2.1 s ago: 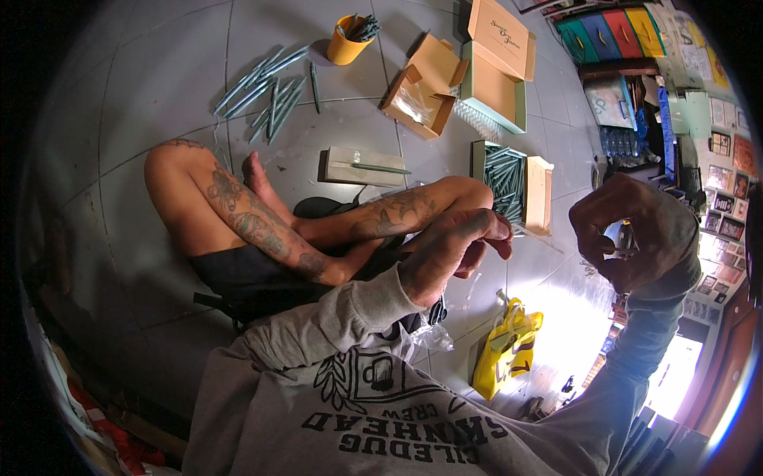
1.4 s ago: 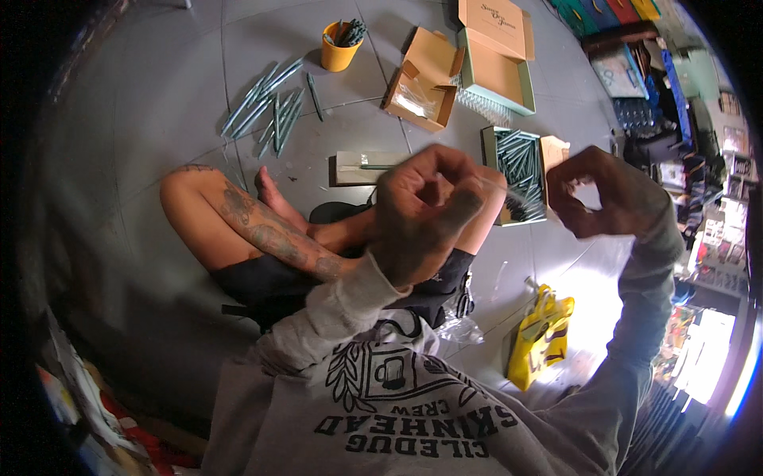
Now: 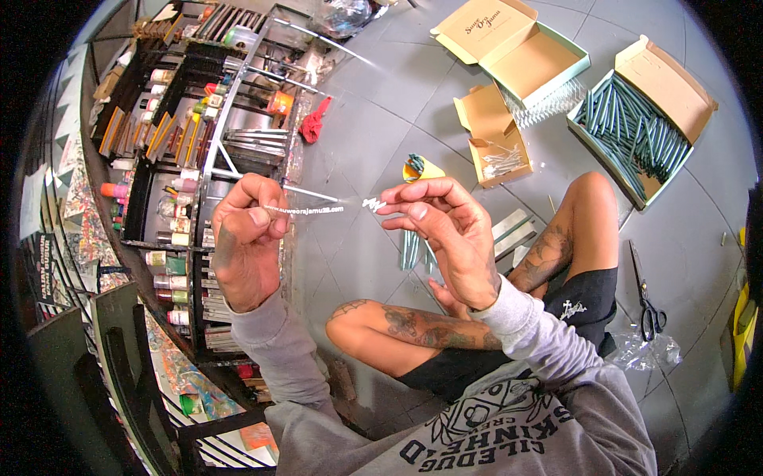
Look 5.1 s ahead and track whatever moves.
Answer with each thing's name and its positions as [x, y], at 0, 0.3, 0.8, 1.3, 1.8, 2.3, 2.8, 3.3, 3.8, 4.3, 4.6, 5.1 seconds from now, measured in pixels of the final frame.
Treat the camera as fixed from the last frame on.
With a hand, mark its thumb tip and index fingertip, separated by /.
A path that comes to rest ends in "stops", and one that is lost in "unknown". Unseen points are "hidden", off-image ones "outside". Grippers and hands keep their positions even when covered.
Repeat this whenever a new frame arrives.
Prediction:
clear decal strip with white lettering: [328, 208] [322, 221] [314, 224] [320, 230] [480, 227] [521, 237] [524, 241] [521, 236] stops
left hand: [254, 215]/[268, 208] [250, 228]/[264, 221] [246, 233]/[260, 224] [257, 241]/[270, 232] [453, 245]/[457, 245] [502, 246]/[503, 249] [504, 250]/[504, 252] [503, 247]/[505, 251] [504, 246]/[504, 248] stops
right hand: [420, 204]/[407, 192] [403, 208]/[395, 197] [382, 237]/[371, 235] [385, 239]/[377, 239] [508, 209]/[509, 210] [545, 223]/[548, 224] [540, 224]/[545, 226] [539, 222]/[545, 227] [542, 223]/[548, 227] [541, 219]/[543, 217] stops

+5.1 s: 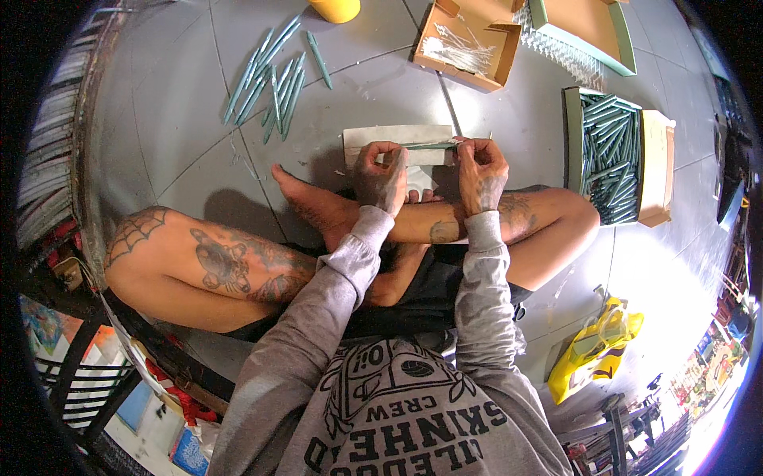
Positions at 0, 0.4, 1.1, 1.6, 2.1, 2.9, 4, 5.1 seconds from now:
clear decal strip with white lettering: [429, 145] [434, 139] hidden hidden hidden [599, 291] [627, 389] [440, 166]
left hand: [403, 151]/[396, 156] [399, 146]/[392, 151] [442, 145]/[430, 129] [428, 146]/[424, 126] [479, 175]/[475, 157] [538, 264]/[566, 271] [566, 326]/[604, 340] [403, 158]/[404, 160]
right hand: [467, 144]/[466, 148] [471, 139]/[472, 135] [548, 215]/[567, 192] [606, 321]/[616, 316] [611, 319]/[621, 314] [643, 330]/[641, 324] [661, 425]/[659, 417] [476, 162]/[472, 162]

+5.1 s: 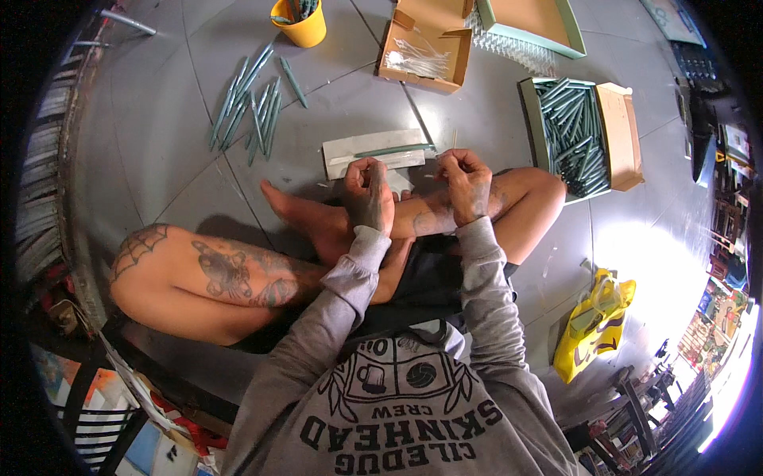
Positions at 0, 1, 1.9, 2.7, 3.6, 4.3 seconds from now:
clear decal strip with white lettering: [412, 165] [398, 156] stops
right hand: [445, 157]/[442, 159] [429, 155]/[430, 160] stops

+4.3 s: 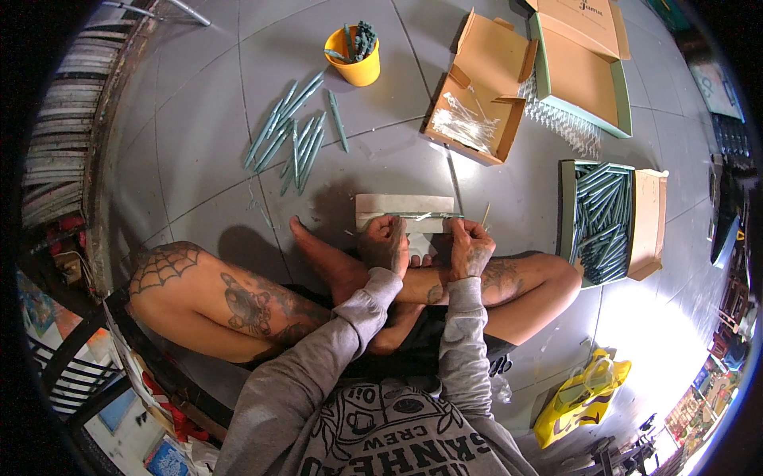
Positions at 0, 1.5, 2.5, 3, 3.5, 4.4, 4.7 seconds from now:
left hand: [402, 219]/[397, 222] [400, 219]/[395, 223] [398, 218]/[394, 222] [400, 218]/[394, 222] [399, 219]/[395, 223] [391, 215]/[383, 219] [389, 221]/[379, 211]

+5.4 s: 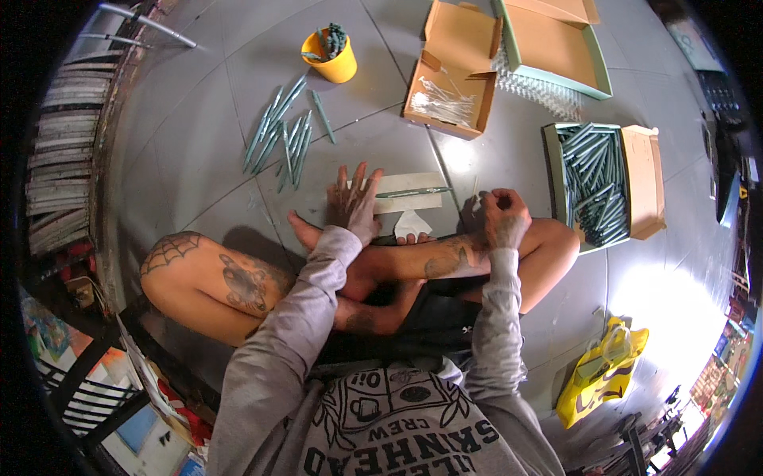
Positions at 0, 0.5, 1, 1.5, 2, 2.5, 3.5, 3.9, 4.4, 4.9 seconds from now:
teal pen: [412, 193] [412, 176] stops
thin wooden stick: [475, 186] [447, 194] [417, 203] [413, 203] [403, 211] stops
left hand: [373, 217]/[373, 175] [403, 219]/[374, 191] [404, 220]/[373, 189] [403, 220]/[373, 190] [389, 218]/[372, 191] [374, 216]/[370, 184] [375, 212]/[372, 190] [377, 218]/[373, 190] [390, 207]/[380, 197] [392, 197]/[390, 205]
right hand: [483, 195]/[490, 195] [477, 190]/[484, 191] [424, 214]/[432, 211] [423, 214]/[429, 211] [409, 222]/[416, 220] stops

